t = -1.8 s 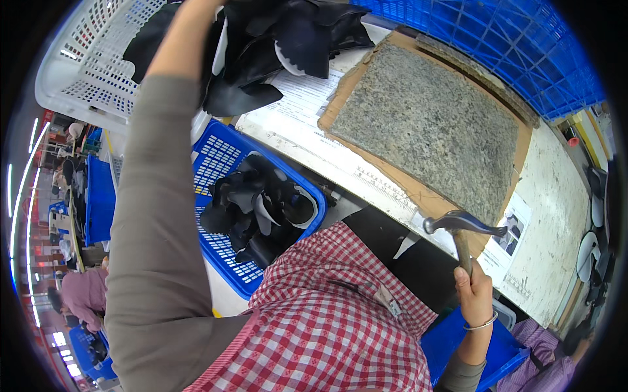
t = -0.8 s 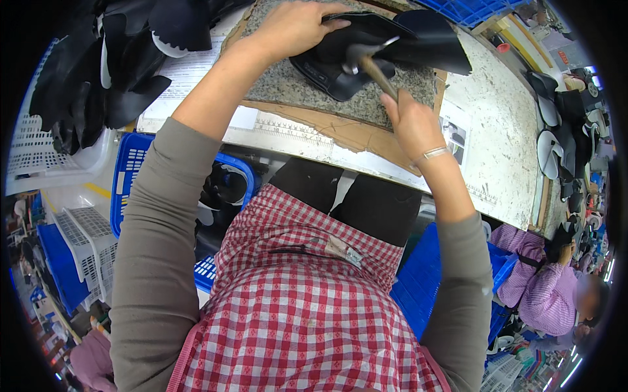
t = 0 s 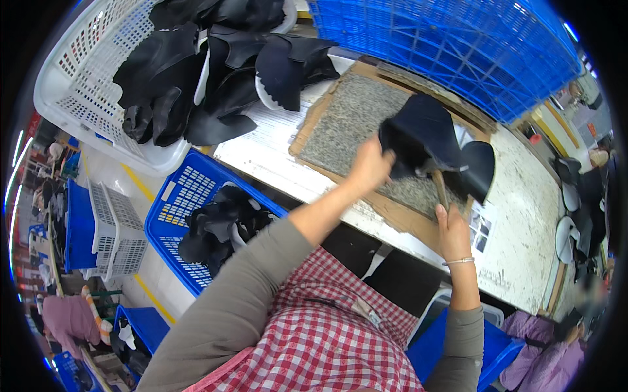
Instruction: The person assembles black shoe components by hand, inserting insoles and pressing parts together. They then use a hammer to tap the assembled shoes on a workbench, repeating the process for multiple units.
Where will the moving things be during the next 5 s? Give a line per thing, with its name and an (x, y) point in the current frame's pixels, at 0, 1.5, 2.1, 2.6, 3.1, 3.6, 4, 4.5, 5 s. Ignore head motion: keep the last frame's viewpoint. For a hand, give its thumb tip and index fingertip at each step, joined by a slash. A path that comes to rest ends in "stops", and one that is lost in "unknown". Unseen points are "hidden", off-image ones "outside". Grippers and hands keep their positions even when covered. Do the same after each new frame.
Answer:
wooden-handled metal hammer: (439, 182) (442, 169) (422, 205) (410, 222) (441, 219) (432, 241) (422, 192) (426, 152) (401, 151)
black leather shoe upper: (432, 145) (357, 158) (303, 191) (240, 269) stops
black leather shoe upper: (289, 69) (289, 69) (289, 69) (292, 77) (290, 84) (326, 62) (380, 129) (364, 141) (364, 133)
left hand: (392, 144)/(384, 121) (360, 159)/(364, 113) (281, 202)/(295, 151) (294, 56)/(292, 35) (317, 74)/(320, 40) (330, 45)/(327, 28) (373, 145)/(379, 116) (361, 132)/(362, 113) (388, 123)/(400, 111)
right hand: (438, 207)/(445, 210) (432, 202)/(443, 209) (427, 224)/(433, 226) (414, 244)/(425, 246) (436, 245)/(441, 251) (429, 261)/(438, 262) (427, 220)/(436, 223) (423, 178)/(435, 187) (410, 183)/(425, 189)

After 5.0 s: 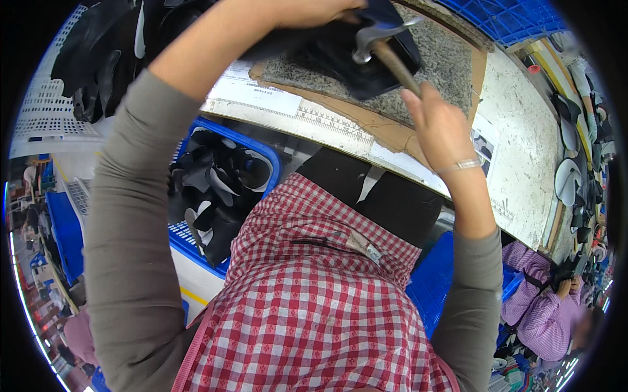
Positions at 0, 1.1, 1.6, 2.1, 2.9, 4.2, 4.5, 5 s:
wooden-handled metal hammer: (389, 59) (469, 134) (462, 154) (438, 163) (432, 119) (437, 77) (457, 137) (465, 120)
black leather shoe upper: (339, 47) (453, 99) (223, 171) (239, 178) stops
black leather shoe upper: (169, 47) (169, 47) (169, 47) (176, 39) (378, 61) (396, 66) (488, 93) (471, 100)
left hand: (369, 26)/(382, 13) (475, 93)/(483, 90) (174, 85)/(178, 53) (173, 29)/(168, 21) (365, 70)/(375, 43) (428, 22)/(457, 16) (429, 108)/(469, 76) (426, 62)/(466, 64)
right hand: (403, 96)/(421, 104) (472, 161)/(479, 161) (463, 183)/(457, 192) (432, 184)/(439, 196) (436, 156)/(446, 156) (437, 126)/(449, 135) (450, 149)/(453, 160) (466, 150)/(471, 154)

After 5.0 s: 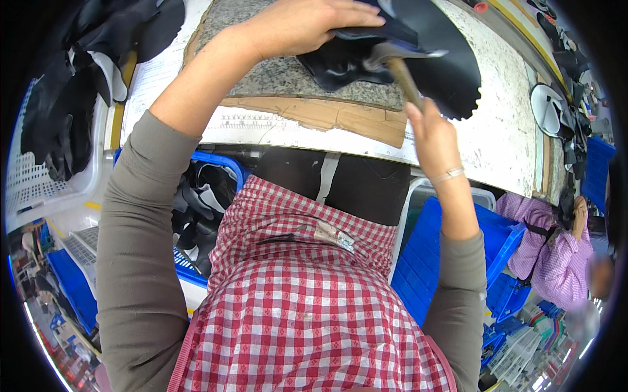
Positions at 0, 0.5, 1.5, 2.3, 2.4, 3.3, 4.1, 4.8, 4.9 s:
wooden-handled metal hammer: (401, 74) (374, 74) (384, 113) (372, 98) (370, 102) (357, 42) (350, 49) (384, 84) (388, 84)
black leather shoe upper: (397, 51) (389, 54) (151, 201) (161, 206) (161, 206) (161, 206) (161, 206) hidden hidden
black leather shoe upper: hidden hidden (49, 147) (88, 75) (92, 68) (273, 68) (283, 67) (374, 23) (379, 29)
left hand: (333, 28)/(377, 15) (375, 24)/(379, 20) (117, 131)/(105, 105) unknown
right hand: (409, 107)/(420, 110) (383, 99)/(405, 103) (391, 145)/(396, 166) (373, 131)/(379, 147) (368, 139)/(375, 153) (358, 77)/(379, 88) (355, 85)/(377, 92) (387, 110)/(401, 122) (397, 112)/(409, 122)

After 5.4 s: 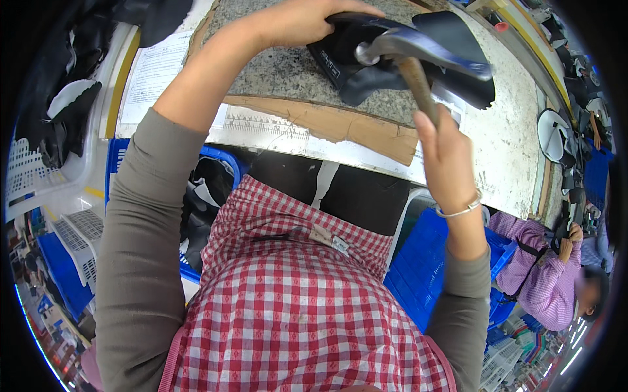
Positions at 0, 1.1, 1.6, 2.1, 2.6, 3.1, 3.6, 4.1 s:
wooden-handled metal hammer: (414, 76) (383, 163) (356, 99) (348, 53) (328, 55) (352, 73) (367, 65) (361, 75)
black leather shoe upper: (397, 59) (185, 213) stops
black leather shoe upper: (67, 120) (70, 113) (287, 28) (324, 26) (331, 29) (329, 23) (262, 47) (317, 41)
left hand: (329, 33)/(385, 18) (65, 130)/(63, 127) (246, 30)/(248, 22) (274, 12)/outside (291, 9)/outside (266, 41)/(245, 20) (334, 5)/outside (306, 5)/outside
right hand: (402, 115)/(418, 118) (384, 189)/(400, 193) (362, 139)/(378, 130) (358, 101)/(381, 99) (347, 82)/(375, 84) (356, 103)/(372, 107) (382, 107)/(397, 116) (366, 106)/(386, 108)

